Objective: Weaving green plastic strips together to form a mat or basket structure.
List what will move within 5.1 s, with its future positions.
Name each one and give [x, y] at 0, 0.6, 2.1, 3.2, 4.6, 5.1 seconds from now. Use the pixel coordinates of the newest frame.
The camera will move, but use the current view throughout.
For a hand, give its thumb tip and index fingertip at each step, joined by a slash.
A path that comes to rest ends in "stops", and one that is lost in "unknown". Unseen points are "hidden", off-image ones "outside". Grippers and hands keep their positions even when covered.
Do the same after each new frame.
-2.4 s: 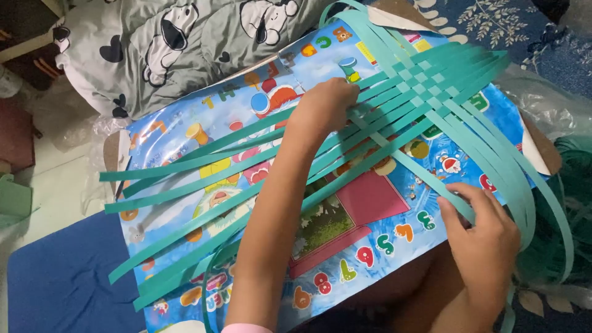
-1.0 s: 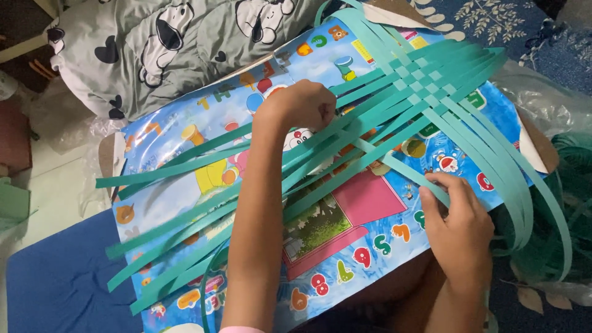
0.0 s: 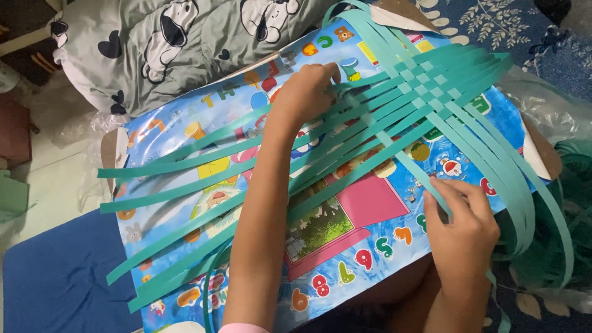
light green plastic strip: [427, 183] [412, 169] [414, 150] [435, 152] [417, 145] [427, 141]
left hand: [326, 100]/[335, 82] [327, 89]/[334, 89] [367, 83]/[366, 74] [370, 79]/[365, 65] [362, 51]/[351, 40] [377, 89]/[395, 74]
right hand: [430, 198]/[435, 179] [386, 186]/[401, 163] [402, 201]/[416, 170] [400, 175]/[435, 167] [413, 190]/[430, 166] [414, 186]/[425, 155]

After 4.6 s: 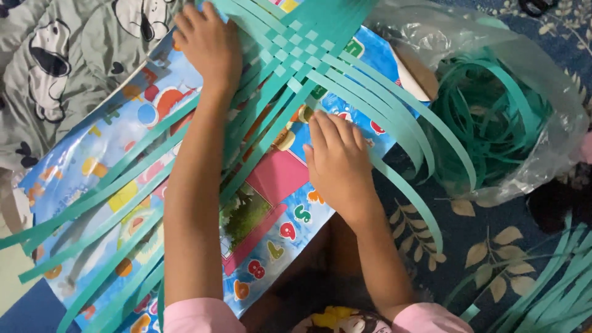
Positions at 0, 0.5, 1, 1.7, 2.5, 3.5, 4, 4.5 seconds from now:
light green plastic strip: [308, 100] [309, 94] [308, 98] [309, 106] [314, 106] [320, 103] [320, 105] [316, 102]
left hand: [229, 20]/[210, 13] [248, 58]/[258, 36] [245, 64]/[243, 44] [271, 51]/[237, 41] [260, 56]/[247, 55] [251, 73]/[250, 47] [269, 85]/[265, 77] [270, 80]/[263, 78]
right hand: [306, 147]/[310, 119] [306, 142]/[306, 110] [313, 143]/[307, 115] [308, 143]/[312, 119] [341, 170]/[345, 142] [332, 153]/[341, 126] [302, 119]/[316, 104] [298, 125]/[315, 107]

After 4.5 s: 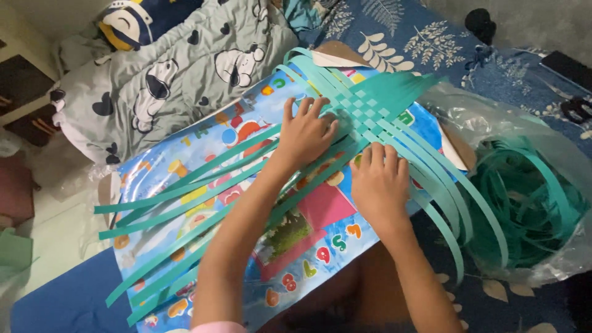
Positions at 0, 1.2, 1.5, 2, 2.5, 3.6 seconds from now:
light green plastic strip: [368, 146] [365, 143] [364, 141] [368, 138] [366, 137] [370, 134]

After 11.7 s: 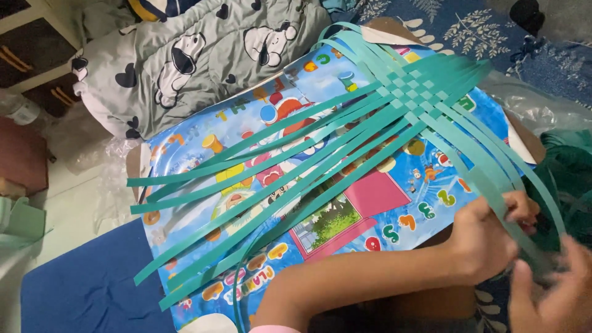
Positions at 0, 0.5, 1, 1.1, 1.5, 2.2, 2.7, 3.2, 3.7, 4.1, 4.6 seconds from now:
light green plastic strip: [535, 254] [525, 262] [506, 256] [497, 255] [486, 260] [483, 260] [476, 260] [473, 259] [469, 257] [467, 256] [463, 256]
left hand: [507, 198]/[502, 218] [458, 131]/[480, 142] [379, 142]/[374, 136] [378, 147]/[378, 140] [384, 141]/[372, 138] [369, 141]/[366, 136] [343, 131]/[343, 126] [339, 136]/[340, 130] [338, 117]/[339, 108] [347, 126]/[331, 115] [319, 110]/[325, 103]
right hand: [517, 264]/[568, 240] [513, 262]/[524, 250] [495, 257]/[506, 245] [487, 257]/[496, 243] [473, 256]/[481, 246] [472, 257]/[478, 247] [469, 257]/[471, 249] [463, 256]/[466, 247] [460, 255]/[462, 246] [458, 254]/[460, 246] [454, 255]/[457, 246]

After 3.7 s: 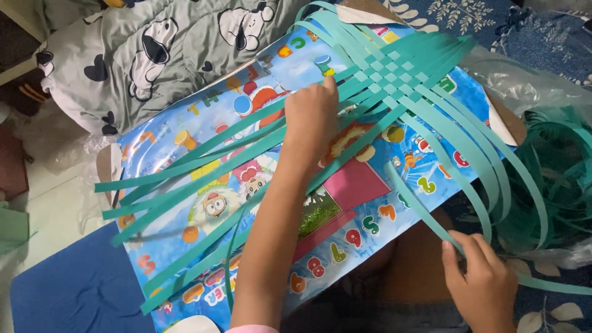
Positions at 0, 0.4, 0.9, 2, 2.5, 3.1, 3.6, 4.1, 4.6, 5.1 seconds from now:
light green plastic strip: [460, 249] [458, 248] [454, 249] [349, 183] [369, 172] [349, 161] [392, 163] [386, 149] [380, 145] [378, 128]
partly woven green strip mat: [359, 98] [358, 97] [358, 96] [348, 93] [356, 96] stops
left hand: [322, 107]/[323, 97] [332, 116]/[315, 105] [302, 100]/[307, 92] [280, 75]/[280, 65] [267, 92]/[228, 96] [281, 82]/[278, 89] [294, 86]/[286, 71] [302, 77]/[301, 78] [325, 79]/[320, 75] [333, 80]/[326, 88]
right hand: [450, 247]/[453, 238] [448, 247]/[451, 238] [445, 248]/[447, 239] [305, 138]/[310, 107] [304, 136]/[305, 124] [304, 171]/[315, 143] [374, 228]/[376, 197] [369, 193]/[385, 167] [375, 182]/[383, 158] [367, 164]/[384, 134]

